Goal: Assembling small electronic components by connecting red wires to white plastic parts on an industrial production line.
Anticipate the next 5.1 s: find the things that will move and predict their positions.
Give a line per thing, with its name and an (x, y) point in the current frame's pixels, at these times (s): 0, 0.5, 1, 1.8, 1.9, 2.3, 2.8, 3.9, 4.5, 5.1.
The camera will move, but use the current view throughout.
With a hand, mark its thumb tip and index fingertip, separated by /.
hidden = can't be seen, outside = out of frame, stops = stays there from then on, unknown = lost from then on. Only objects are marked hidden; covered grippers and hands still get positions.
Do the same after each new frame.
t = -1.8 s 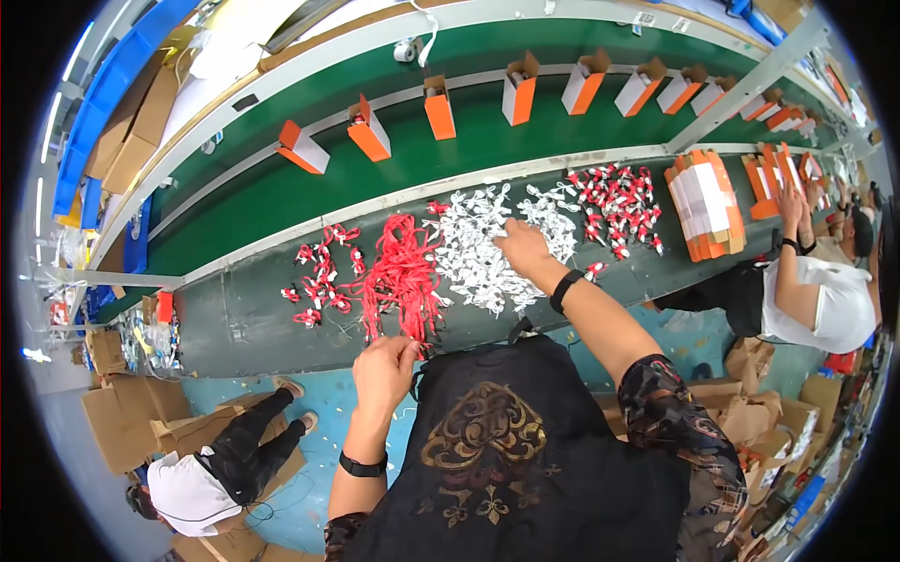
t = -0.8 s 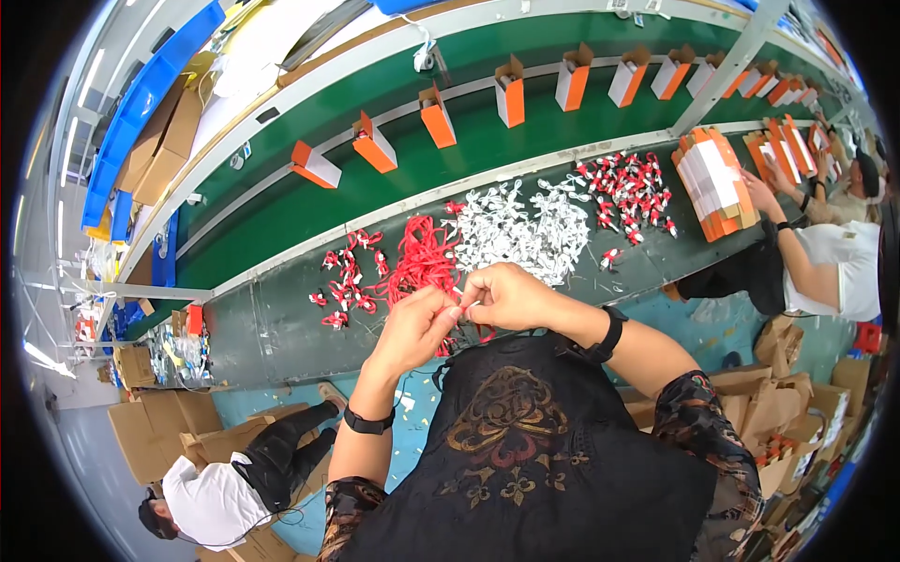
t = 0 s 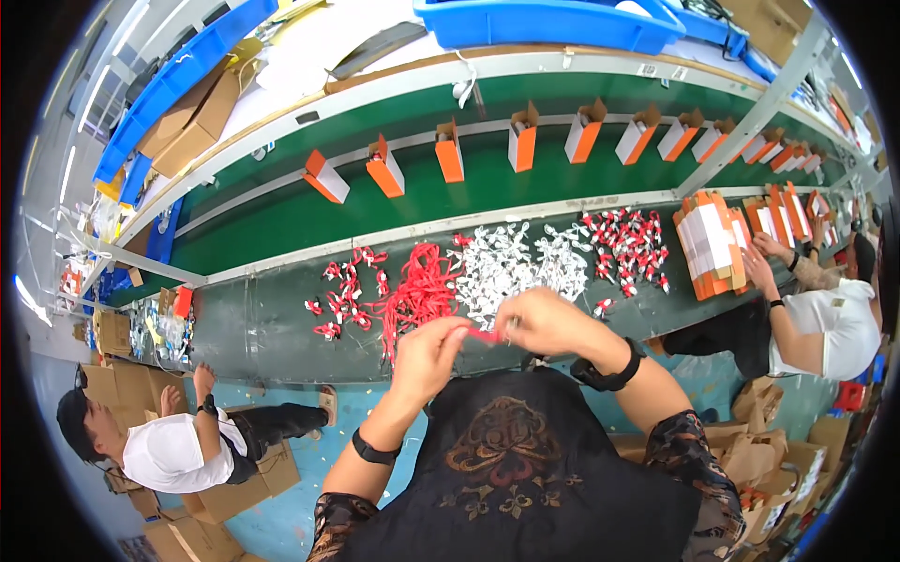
red lanyard: (481, 334) (464, 323) (453, 256) hidden hidden hidden hidden hidden hidden hidden
coiled white cable: (499, 337) (465, 341) (449, 251) hidden hidden hidden hidden hidden hidden hidden
red lanyard: hidden hidden hidden hidden hidden hidden (438, 290) (378, 301) (453, 326) (484, 348)
left hand: (460, 328)/(464, 324) (460, 308)/(460, 300) (444, 260)/(458, 257) (404, 136)/(406, 136) (395, 145)/(396, 148) (320, 296)/(334, 290) (376, 392)/(377, 381) (359, 277)/(377, 276) (406, 324)/(415, 315) (474, 338)/(482, 360)
right hand: (512, 313)/(508, 310) (484, 339)/(479, 334) (471, 279)/(465, 269) (528, 280)/(523, 269) (526, 281)/(520, 270) (477, 318)/(472, 313) (439, 294)/(446, 295) (405, 348)/(386, 276) (478, 339)/(490, 342) (499, 338)/(507, 329)

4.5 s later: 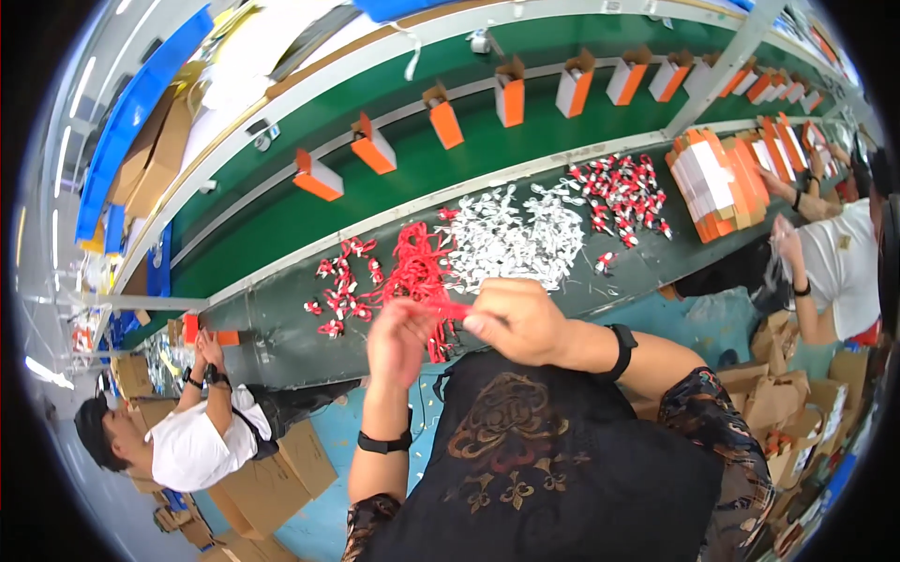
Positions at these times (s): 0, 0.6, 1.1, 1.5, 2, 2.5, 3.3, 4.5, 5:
red lanyard: (444, 309) (483, 325) (445, 341) (475, 284) (492, 267) (482, 276) (442, 258) hidden hidden
coiled white cable: hidden hidden (559, 241) (515, 264) (497, 267) (490, 285) (432, 269) hidden hidden
left hand: (398, 313)/(407, 302) (471, 316)/(483, 337) (438, 325)/(446, 329) (460, 296)/(468, 298) (479, 285)/(486, 288) (481, 296)/(482, 300) (427, 262)/(436, 259) (371, 146)/(370, 136) (324, 192)/(325, 191)
right hand: (467, 323)/(483, 323) (495, 313)/(503, 302) (558, 246)/(562, 238) (519, 268)/(507, 258) (498, 260)/(487, 261) (483, 270)/(488, 266) (442, 249)/(440, 254) (514, 233)/(512, 213) (530, 255)/(531, 245)

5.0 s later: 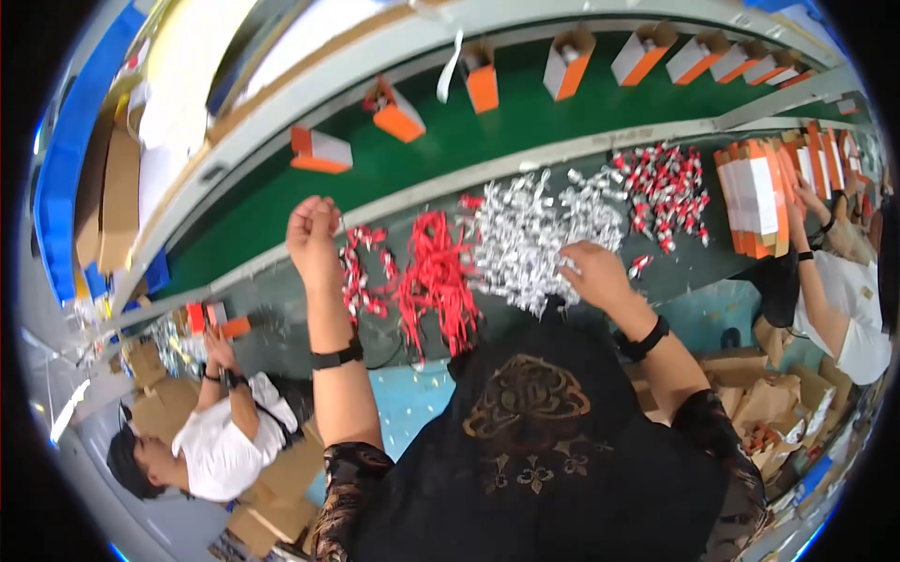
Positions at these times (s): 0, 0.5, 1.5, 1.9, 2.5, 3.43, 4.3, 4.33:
red lanyard: hidden (435, 300) (317, 468) (376, 466) (475, 415) (487, 352) (513, 331) (513, 333)
coiled white cable: hidden hidden hidden hidden hidden (550, 236) (545, 271) (538, 279)
left hand: (322, 205)/(322, 202) (460, 299)/(439, 299) (272, 484)/(305, 464) (388, 512)/(384, 481) (425, 386)/(401, 360) (476, 364)/(482, 371) (490, 344)/(502, 355) (490, 345)/(504, 355)
right hand: (565, 270)/(566, 256) (584, 322)/(585, 309) (533, 328)/(530, 302) (434, 454)/(384, 387) (510, 431)/(512, 421) (554, 254)/(549, 251) (545, 271)/(538, 265) (539, 281)/(531, 275)

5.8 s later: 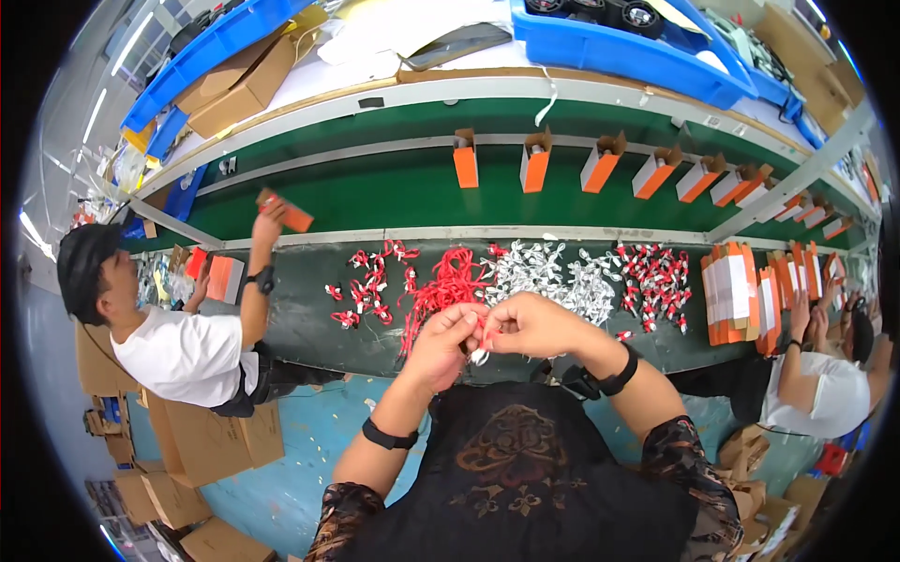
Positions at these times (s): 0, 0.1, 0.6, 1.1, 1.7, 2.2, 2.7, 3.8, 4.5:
red lanyard: (482, 333) (479, 301) (455, 233) hidden hidden hidden hidden hidden hidden
coiled white cable: (480, 355) (484, 296) (462, 234) hidden hidden hidden hidden hidden hidden
red lanyard: hidden hidden hidden hidden hidden hidden (427, 307) (374, 305) (446, 382)
left hand: (472, 317)/(483, 309) (469, 315)/(474, 297) (453, 244)/(454, 235) (405, 142)/(405, 138) (417, 143)/(416, 137) (421, 292)/(422, 296) (434, 306)/(426, 311) (276, 285)/(309, 269) (431, 354)/(505, 342)
right hand: (491, 337)/(490, 333) (490, 321)/(493, 311) (470, 279)/(461, 253) (548, 291)/(544, 273) (562, 305)/(560, 286) (548, 343)/(548, 333) (565, 374)/(565, 362) (446, 362)/(435, 299) (448, 413)/(478, 411)

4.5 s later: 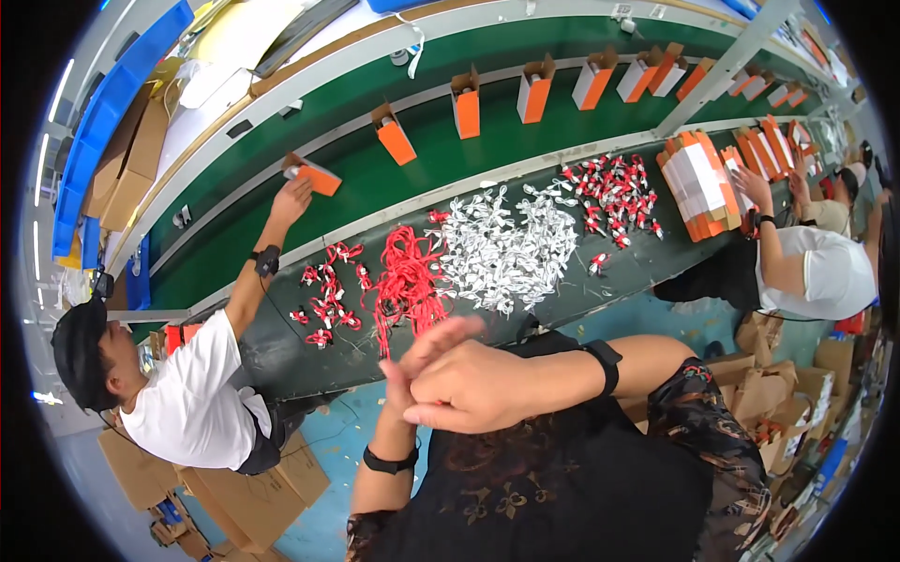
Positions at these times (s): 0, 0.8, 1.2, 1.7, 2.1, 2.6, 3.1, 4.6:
red lanyard: (409, 386) (444, 355) (462, 330) (453, 334) (450, 340) (439, 339) (468, 315) hidden
coiled white cable: hidden hidden hidden (498, 251) (493, 253) (450, 344) (436, 294) hidden
left hand: (381, 364)/(461, 318) (445, 359)/(439, 361) (435, 349)/(429, 350) (444, 344)/(437, 345) (445, 347)/(439, 345) (433, 323)/(428, 325) (485, 326)/(487, 308) (276, 155)/(300, 150)
right hand: (419, 420)/(452, 406) (514, 258)/(517, 244) (524, 242)/(522, 239) (505, 265)/(496, 255) (493, 257)/(493, 251) (457, 336)/(451, 325) (464, 297)/(463, 292) (511, 260)/(503, 251)

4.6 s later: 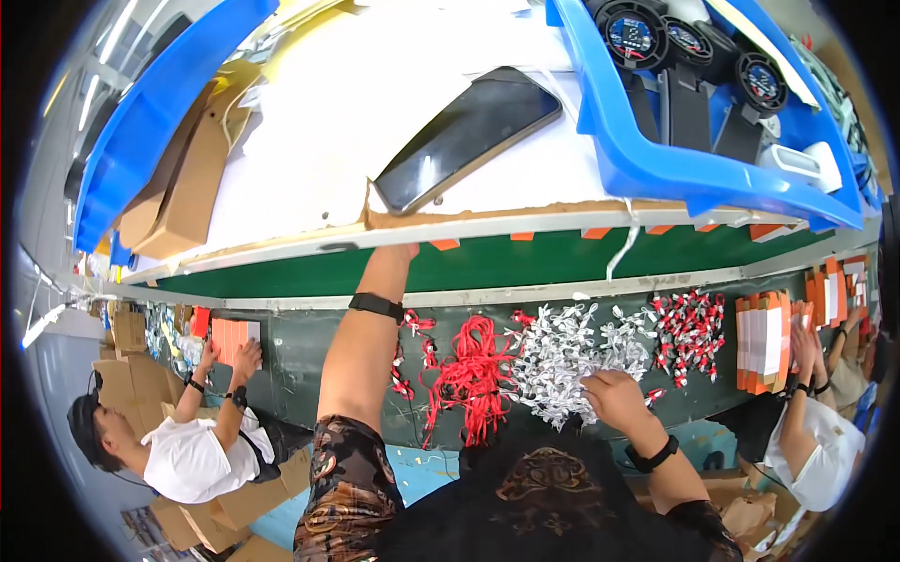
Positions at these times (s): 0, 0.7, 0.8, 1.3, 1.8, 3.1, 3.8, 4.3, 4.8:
red lanyard: hidden hidden hidden hidden hidden (463, 426) (519, 442) (567, 451) (492, 507)
left hand: (376, 195)/(402, 192) (437, 217)/(429, 206) (454, 228)/(441, 213) (435, 234)/(426, 215) (416, 230)/(409, 215) (464, 419)/(468, 403) (508, 430)/(509, 416) (506, 434)/(514, 428) (468, 481)/(481, 474)
right hand: (589, 394)/(586, 384) (590, 396)/(587, 382) (593, 401)/(590, 385) (585, 414)/(585, 401) (583, 407)/(583, 394) (470, 453)/(466, 449) (542, 468)/(538, 466) (598, 471)/(596, 467) (568, 386)/(559, 377)

